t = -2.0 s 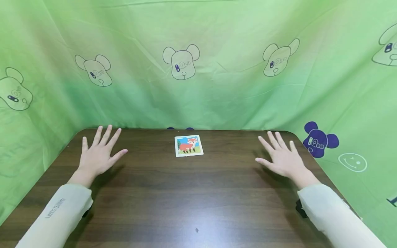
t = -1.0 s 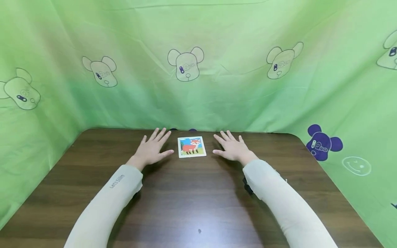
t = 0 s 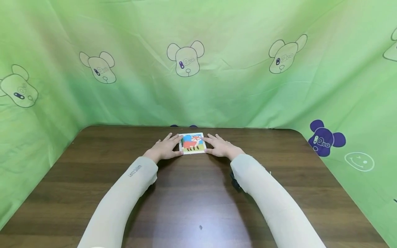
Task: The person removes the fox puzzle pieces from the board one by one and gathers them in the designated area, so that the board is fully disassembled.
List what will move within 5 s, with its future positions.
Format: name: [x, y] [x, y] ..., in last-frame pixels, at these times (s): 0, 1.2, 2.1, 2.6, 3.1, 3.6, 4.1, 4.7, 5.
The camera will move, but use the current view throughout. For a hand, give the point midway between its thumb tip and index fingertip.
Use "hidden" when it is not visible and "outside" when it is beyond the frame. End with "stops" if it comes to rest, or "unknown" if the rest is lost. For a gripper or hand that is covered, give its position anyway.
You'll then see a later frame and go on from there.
wooden fox puzzle board: [192, 143] [196, 151] [196, 154] [197, 162] [197, 170] [201, 179] [199, 190] [198, 195] [198, 195]
blue sky and treetop corner piece: [185, 138] [189, 146] [189, 148] [190, 155] [190, 162] [192, 170] [190, 180] [190, 185] [190, 185]
blue sky and fox ear edge piece: [192, 138] [195, 145] [196, 148] [197, 155] [197, 162] [200, 170] [199, 180] [198, 185] [197, 185]
fox head corner piece: [198, 138] [202, 145] [203, 148] [204, 155] [205, 162] [208, 171] [207, 180] [206, 185] [206, 185]
red fox body puzzle piece: [186, 143] [189, 151] [190, 154] [190, 162] [190, 169] [193, 179] [190, 189] [190, 195] [190, 194]
left hand: [194, 143] [195, 154] [196, 157] [196, 163] [196, 170] [198, 179] [195, 190] [194, 195] [193, 194]
right hand: [213, 143] [219, 155] [218, 156] [220, 164] [220, 172] [224, 181] [224, 192] [224, 196] [222, 191]

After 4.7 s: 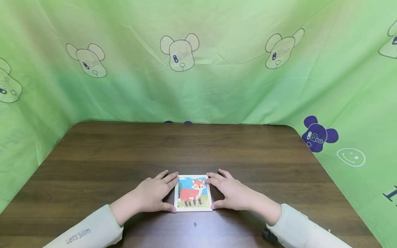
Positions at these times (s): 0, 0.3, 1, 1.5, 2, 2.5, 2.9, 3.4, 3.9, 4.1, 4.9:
blue sky and treetop corner piece: [184, 183] [185, 182] [185, 182] [184, 182] [183, 182] [182, 181] [183, 181] [186, 180] [193, 180] [197, 180] [213, 174]
right hand: [219, 193] [217, 188] [196, 183] [194, 184] [195, 181] [193, 180] [192, 178] [196, 178] [203, 177] [207, 176] [223, 171]

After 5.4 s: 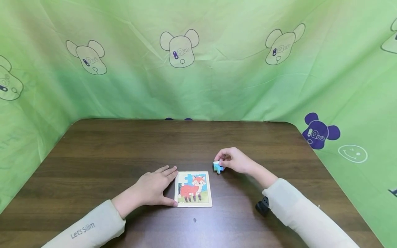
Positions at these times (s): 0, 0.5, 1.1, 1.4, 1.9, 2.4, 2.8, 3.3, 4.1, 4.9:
right hand: [228, 163] [229, 162] [223, 162] [210, 171] [201, 179] stops

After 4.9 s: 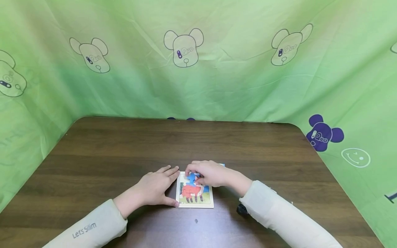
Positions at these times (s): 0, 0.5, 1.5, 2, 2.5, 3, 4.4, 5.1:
blue sky and fox ear edge piece: [193, 178] [193, 178] [197, 175] [205, 171] [219, 166] [230, 165] [235, 169] hidden
right hand: [202, 181] [201, 180] [205, 175] [214, 170] [228, 167] [239, 166] [245, 165] [214, 178]

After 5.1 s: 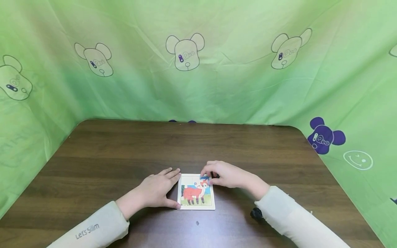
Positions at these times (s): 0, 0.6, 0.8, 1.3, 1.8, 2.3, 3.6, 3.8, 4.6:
fox head corner piece: [205, 180] [204, 180] [205, 181] [205, 180] [205, 179] [204, 179] [218, 178] [222, 177] [241, 177]
right hand: [215, 180] [214, 184] [214, 184] [214, 183] [212, 178] [212, 179] [226, 176] [230, 175] [248, 174]

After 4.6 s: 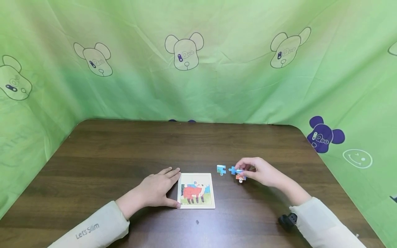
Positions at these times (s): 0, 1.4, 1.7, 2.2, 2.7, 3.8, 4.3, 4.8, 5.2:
fox head corner piece: [241, 176] [250, 172] stops
right hand: [248, 173] [258, 168] [255, 166] [228, 170] [206, 182] [200, 189] [199, 188] [199, 187] [202, 186]

